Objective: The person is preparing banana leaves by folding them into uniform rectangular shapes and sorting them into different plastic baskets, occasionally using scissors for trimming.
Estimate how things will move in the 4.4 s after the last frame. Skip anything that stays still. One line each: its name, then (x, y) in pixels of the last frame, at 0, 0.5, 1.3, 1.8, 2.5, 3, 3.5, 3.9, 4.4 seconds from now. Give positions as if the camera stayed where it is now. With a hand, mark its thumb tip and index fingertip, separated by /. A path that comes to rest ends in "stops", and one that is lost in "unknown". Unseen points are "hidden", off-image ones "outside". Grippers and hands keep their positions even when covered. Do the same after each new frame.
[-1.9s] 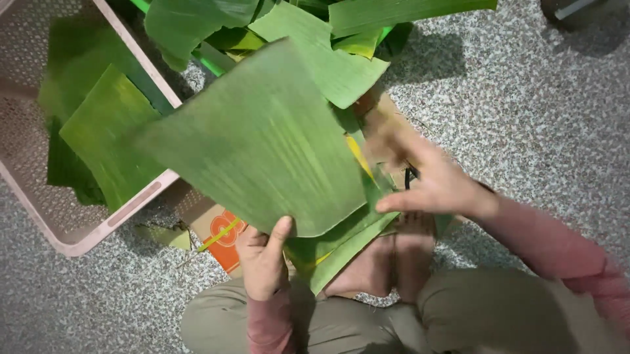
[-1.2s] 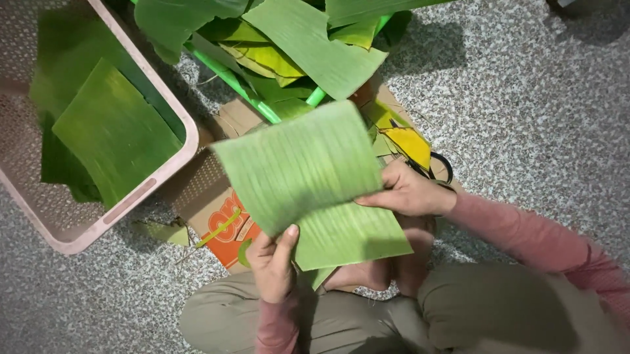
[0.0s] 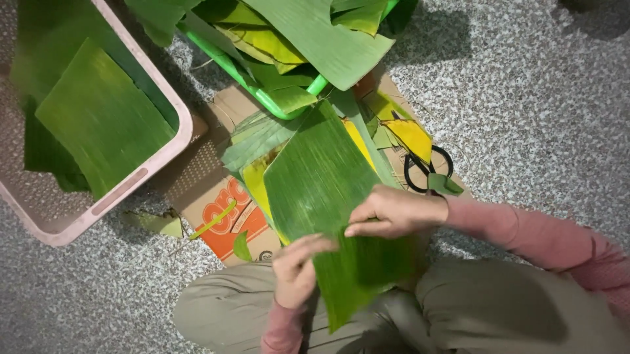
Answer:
glossy green banana leaf piece: (359, 267) (334, 240) (318, 173) (319, 178) (321, 180) (327, 180) stops
long green banana leaf strip: outside outside outside outside outside outside (399, 76) (406, 120) (352, 212)
left hand: (320, 258)/(327, 244) (293, 227)/(287, 210) (295, 218)/(298, 199) (344, 197)/(329, 170) (358, 220)/(329, 175) (352, 216)/(326, 178) (367, 236)/(344, 197) (335, 212)/(319, 169) (345, 228)/(349, 221)
right hand: (352, 233)/(367, 239) (351, 198)/(347, 199) (362, 203)/(355, 194) (366, 190)/(364, 185) (359, 176)/(350, 169) unknown

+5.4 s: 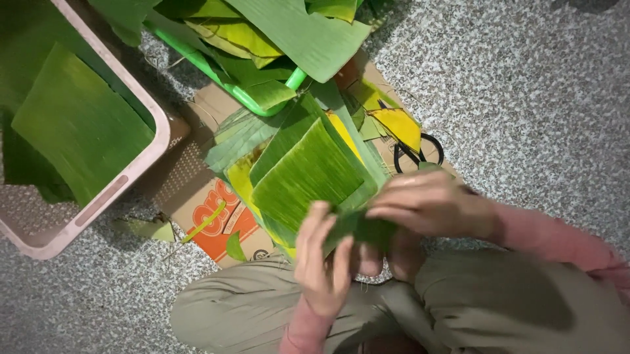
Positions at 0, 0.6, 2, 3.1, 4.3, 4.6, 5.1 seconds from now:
glossy green banana leaf piece: (307, 179) (307, 179) (307, 179) (307, 179) (291, 173) (302, 175) (318, 176)
long green banana leaf strip: (359, 228) (318, 180) (322, 181) (331, 181) (376, 169) (323, 177) hidden
black scissors: (413, 149) (406, 147) (402, 191) (408, 148) stops
layered dark green and yellow banana leaves: (285, 138) (285, 138) (285, 138) (285, 138) (279, 163) (265, 177) (284, 156)
left hand: (348, 234)/(339, 216) (311, 194)/(292, 189) (320, 196)/(308, 185) (332, 197)/(321, 186) (289, 224)/(288, 191) (280, 215)/(272, 202) (329, 217)/(332, 183)
right hand: (375, 215)/(370, 212) (406, 164)/(413, 150) (400, 206)/(391, 175) (411, 164)/(411, 145) (380, 149)/(378, 153) (330, 162)/(336, 162) (347, 142)/(346, 147)

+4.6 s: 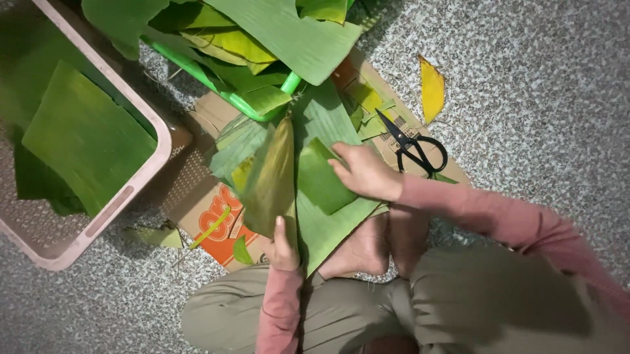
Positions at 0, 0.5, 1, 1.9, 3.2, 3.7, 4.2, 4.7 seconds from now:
glossy green banana leaf piece: (304, 176) (320, 177) (319, 177) (319, 177) hidden hidden hidden hidden
large square banana leaf sheet: (85, 136) (85, 136) (85, 136) (92, 135) (295, 178) (288, 172) stops
pale notched banana leaf piece: (287, 29) (287, 29) (287, 29) (287, 29) (287, 29) (278, 34) (282, 159) (318, 206)
layered dark green and yellow banana leaves: (268, 179) (285, 158) (282, 158) (282, 158) hidden hidden hidden hidden
left hand: (284, 217)/(275, 204) (332, 217)/(334, 183) (336, 213)/(327, 185) (160, 151)/(146, 147) (327, 197)/(314, 169) (342, 199)/(328, 168) (271, 195)/(283, 164) (322, 213)/(321, 190)
right hand: (331, 163)/(337, 162) (347, 142)/(347, 147) (341, 158)/(352, 114) (365, 146)/(362, 119) (342, 175)/(370, 174) (332, 105)/(322, 79) (310, 232)/(302, 226) (340, 267)/(338, 266)

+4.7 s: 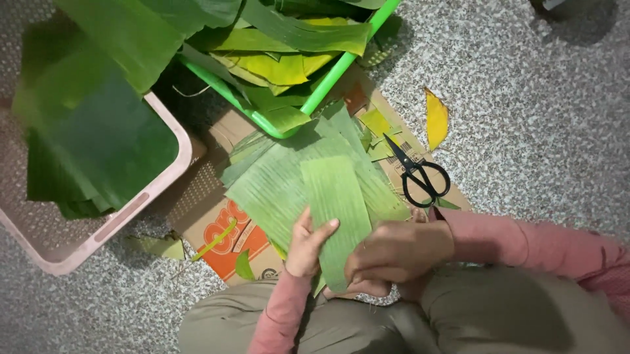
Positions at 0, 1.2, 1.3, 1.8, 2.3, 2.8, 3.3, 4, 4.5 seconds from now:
pale notched banana leaf piece: (337, 218) (315, 194) (310, 199) (300, 194) (298, 196) (298, 196) (298, 196) hidden hidden
dark green slit banana leaf piece: hidden hidden hidden hidden outside outside outside (314, 200) (315, 202)
left hand: (334, 227)/(333, 204) (320, 225)/(314, 221) (296, 221)/(280, 208) (346, 210)/(331, 178) (345, 207)/(327, 177) (337, 208)/(333, 181) (328, 208)/(329, 184) (238, 212)/(274, 192) (285, 198)/(260, 180)
right hand: (360, 278)/(359, 276) (344, 224)/(357, 224) (342, 224)/(356, 225) (339, 205)/(354, 199) (353, 42)/(346, 28) (306, 5)/outside outside (336, 162)/(330, 140) (346, 157)/(342, 139)

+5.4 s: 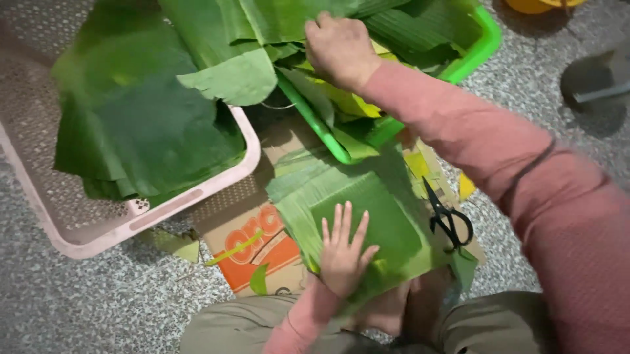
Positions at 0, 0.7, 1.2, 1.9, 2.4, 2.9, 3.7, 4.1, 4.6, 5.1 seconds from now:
black scissors: (445, 216) (445, 216) (445, 216) hidden hidden (429, 218) (470, 248) (445, 244) (450, 234) (444, 217)
ragged light green banana leaf piece: (231, 79) (279, 73) (348, 160) (313, 218) (179, 244) (304, 216) (330, 190) (410, 190) (441, 199) (398, 213)
pale jagged leaf scrap: hidden hidden hidden hidden (457, 254) (415, 181) stops
left hand: (379, 246)/(367, 214) (331, 234)/(326, 211) (298, 233)/(325, 213) (324, 224)/(314, 202) (197, 234)/(196, 227) (309, 229)/(301, 212) (344, 198)/(339, 187) (418, 200)/(427, 203) (452, 195)/(432, 191) (408, 238)/(392, 229)
right hand: (312, 44)/(319, 38) (314, 31)/(312, 26) (381, 99)/(364, 72) (400, 253)/(391, 251) (444, 210)/(435, 215) (436, 222)/(444, 219) (467, 261)/(453, 260) (438, 254)/(418, 236) (445, 235)/(434, 244) (434, 220)/(440, 235)

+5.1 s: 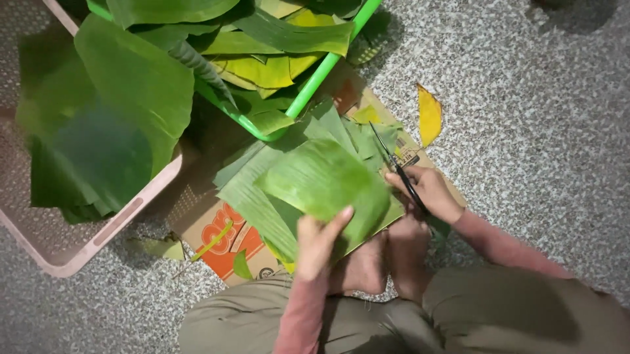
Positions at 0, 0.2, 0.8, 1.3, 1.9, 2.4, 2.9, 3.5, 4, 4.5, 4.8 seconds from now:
ragged light green banana leaf piece: (323, 185) (302, 197) (303, 191) stops
broad curved banana leaf piece: (138, 84) (138, 84) (138, 84) (138, 84) (80, 106) (81, 160) stops
wide green banana leaf sheet: (172, 10) (172, 10) (172, 10) (172, 10) (172, 10) outside outside (305, 187) (334, 270) (352, 278) (341, 290)
left hand: (349, 206)/(340, 199) (315, 223)/(316, 226) (299, 204)/(316, 221) (223, 165)/(204, 162) (130, 155)/(102, 144) (144, 48)/(127, 9) (89, 14)/(91, 11) (292, 249)/(292, 236) (282, 239)/(292, 228) (314, 261)/(315, 253) (300, 262)/(299, 251)
right hand: (389, 179)/(402, 192) (394, 178)/(408, 182) (332, 209)/(321, 191) (320, 205)/(304, 193) (350, 206)/(335, 190) (364, 201)/(346, 187) (366, 197)/(351, 186) (339, 210)/(330, 187) (358, 232)/(337, 245) (361, 259)/(329, 233) (349, 248)/(354, 249)

